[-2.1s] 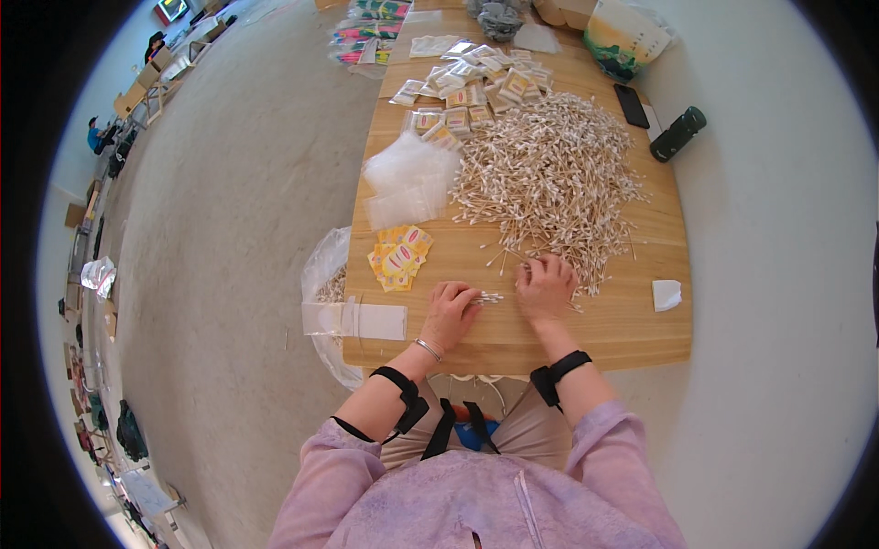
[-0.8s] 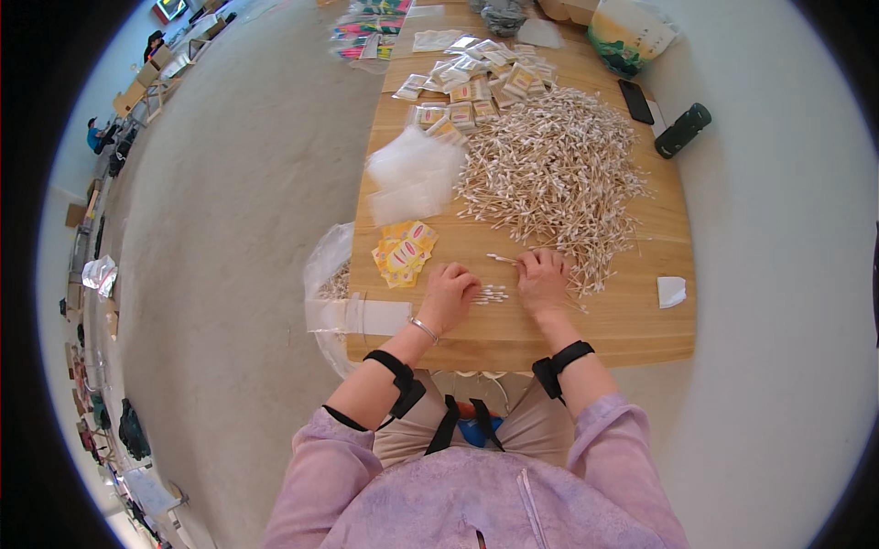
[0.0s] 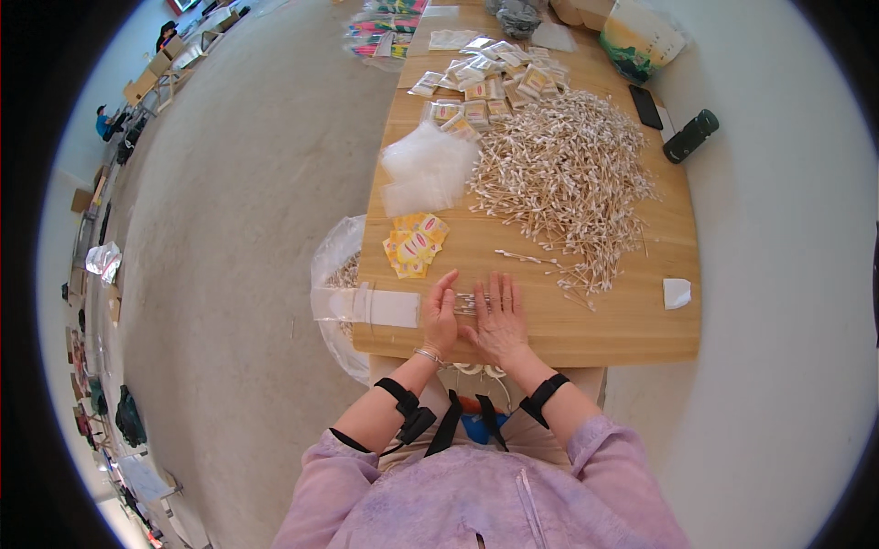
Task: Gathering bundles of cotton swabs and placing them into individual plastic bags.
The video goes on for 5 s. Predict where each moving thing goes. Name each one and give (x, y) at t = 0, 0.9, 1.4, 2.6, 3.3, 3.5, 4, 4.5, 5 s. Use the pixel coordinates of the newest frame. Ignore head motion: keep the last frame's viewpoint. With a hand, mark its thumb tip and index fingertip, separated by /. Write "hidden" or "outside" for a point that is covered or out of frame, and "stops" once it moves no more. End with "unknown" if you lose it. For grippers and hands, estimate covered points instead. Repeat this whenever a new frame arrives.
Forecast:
right hand: (462, 329)/(480, 283) (489, 296)/(499, 266) (459, 348)/(475, 298) (481, 298)/(484, 273) (478, 326)/(488, 277) (481, 315)/(495, 273) (477, 295)/(490, 265) (486, 301)/(500, 271) (464, 329)/(481, 286)

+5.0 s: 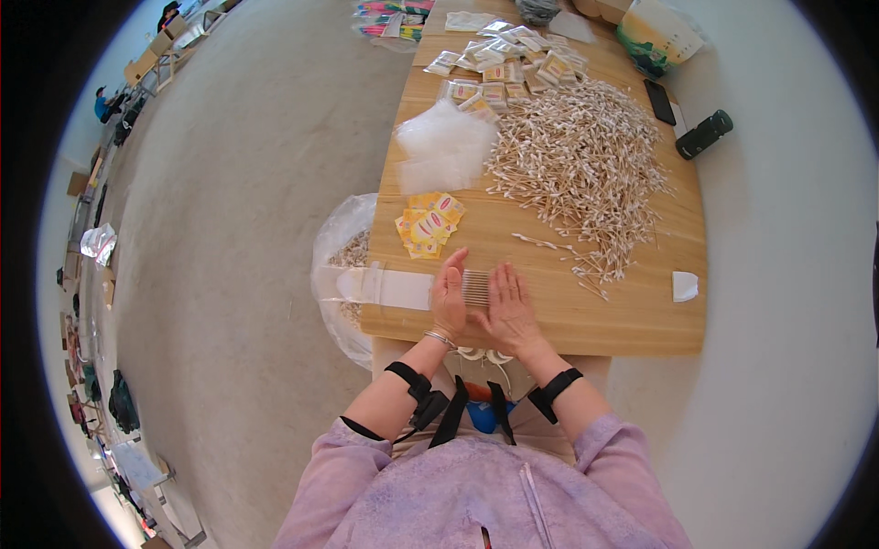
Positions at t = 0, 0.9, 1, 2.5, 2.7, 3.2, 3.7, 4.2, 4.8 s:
bundle of cotton swabs: (481, 288) (479, 284) (479, 284) (481, 286) (480, 287) (480, 291) (479, 293) (464, 293) (425, 287)
left hand: (451, 267)/(463, 251) (488, 340)/(479, 298) (488, 339)/(479, 297) (495, 318)/(476, 278) (492, 317)/(475, 275) (475, 310)/(471, 272) (467, 294)/(463, 271) (441, 275)/(449, 257) (400, 272)/(409, 253)
right hand: (475, 314)/(494, 271) (471, 318)/(494, 268) (471, 319)/(494, 268) (476, 315)/(494, 267) (475, 315)/(493, 268) (470, 320)/(494, 268) (466, 330)/(491, 280) (449, 323)/(476, 280) (416, 314)/(440, 273)

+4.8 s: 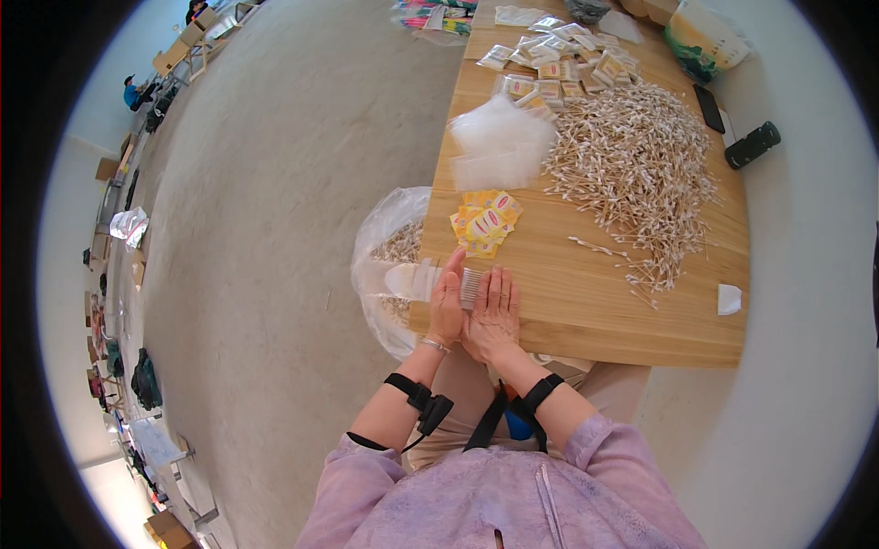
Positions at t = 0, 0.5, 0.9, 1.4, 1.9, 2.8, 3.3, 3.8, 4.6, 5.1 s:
bundle of cotton swabs: (474, 287) (473, 289) (466, 289) (448, 286) (446, 288) (411, 280) (397, 282) (413, 282) stops
small clear plastic bag: (390, 279) (390, 279) (390, 279) (390, 279) (390, 279) (398, 279) (393, 281) (408, 282) stops
left hand: (450, 270)/(459, 251) (453, 264)/(464, 247) (442, 267)/(456, 251) (420, 267)/(436, 251) (437, 274)/(436, 251) (400, 293)/(392, 250) (402, 272)/(405, 270) stops
right hand: (463, 313)/(490, 273) (460, 314)/(488, 274) (457, 315)/(483, 275) (440, 312)/(464, 270) (442, 315)/(464, 271) (403, 311)/(430, 265) (395, 310)/(419, 263) (456, 258)/(467, 229) (510, 213)/(519, 192) (516, 210)/(523, 194)

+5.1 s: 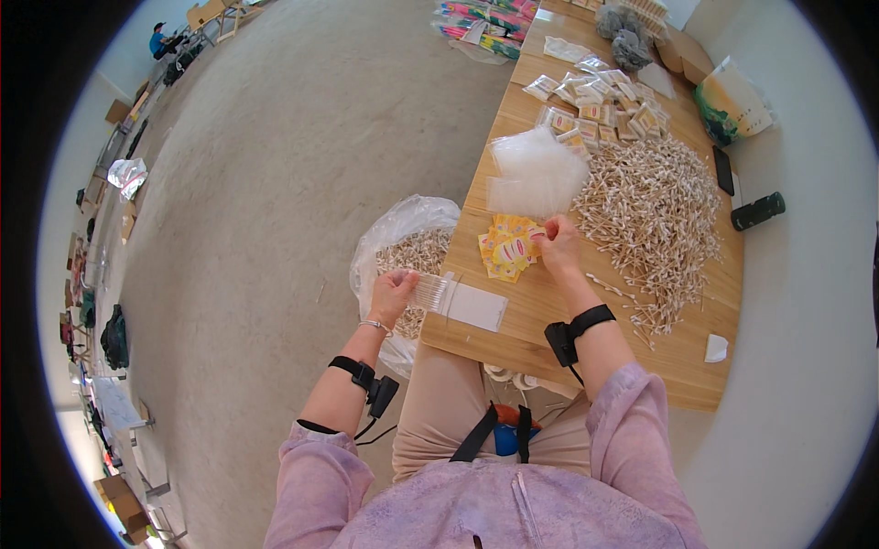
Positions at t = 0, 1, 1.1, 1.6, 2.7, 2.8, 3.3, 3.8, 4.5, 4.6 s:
yellow label card: (537, 237) (446, 295) (442, 294) (435, 284) (426, 289) stops
left hand: (416, 273)/(419, 279) (419, 272)/(422, 277) (420, 272)/(423, 277) (425, 267)/(428, 275) (554, 316)/(555, 311) (557, 318)/(558, 313) (558, 320)/(559, 314) (559, 321)/(560, 316) (551, 303)/(554, 299) (545, 303)/(547, 300)
right hand: (536, 238)/(544, 224) (454, 299)/(456, 303) (448, 297)/(449, 302) (438, 291)/(443, 298) (626, 330)/(645, 321) (619, 318)/(632, 306) (606, 297)/(608, 284) (610, 291)/(615, 284) (590, 298)/(594, 293) (587, 298)/(590, 293)

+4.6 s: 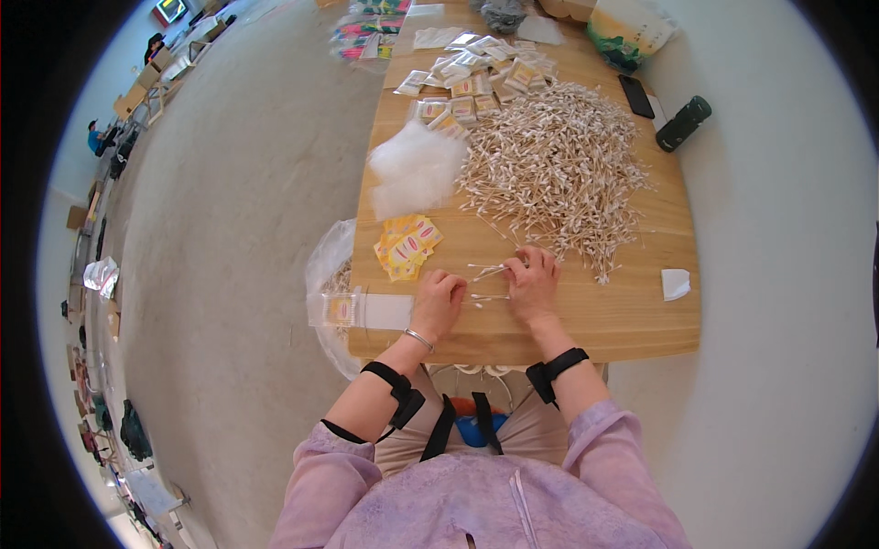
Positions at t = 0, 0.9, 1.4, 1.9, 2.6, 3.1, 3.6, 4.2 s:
left hand: (463, 290)/(464, 286) (474, 304)/(468, 275) (474, 300)/(475, 290) (476, 302)/(473, 279) (475, 309)/(468, 277) (464, 298)/(465, 285) (468, 294)/(468, 279) (477, 298)/(477, 291)
right hand: (507, 272)/(507, 267) (514, 285)/(512, 275) (521, 272)/(524, 267) (511, 278)/(508, 274) (501, 286)/(500, 270) (496, 301)/(499, 285) (549, 293)/(548, 288) (534, 282)/(534, 276)

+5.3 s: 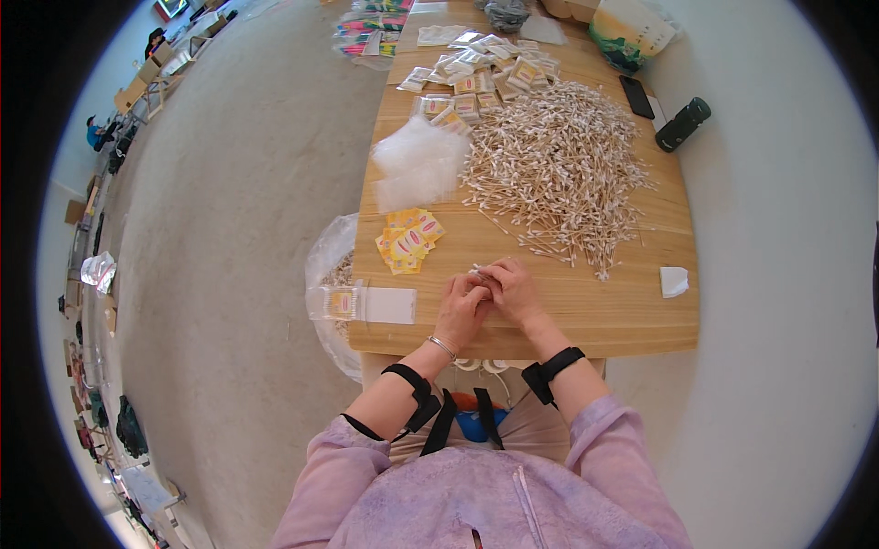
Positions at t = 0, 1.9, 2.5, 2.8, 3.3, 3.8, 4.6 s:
left hand: (491, 306)/(488, 300) (452, 292)/(454, 270) (451, 290)/(453, 268) (450, 291)/(452, 269) (450, 293)/(453, 269) (450, 293)/(453, 269) (450, 275)/(448, 252)
right hand: (489, 282)/(484, 272) (490, 307)/(491, 299) (482, 303)/(497, 263) (466, 330)/(478, 285) (487, 310)/(492, 302) (480, 308)/(490, 273) (491, 279)/(493, 258)

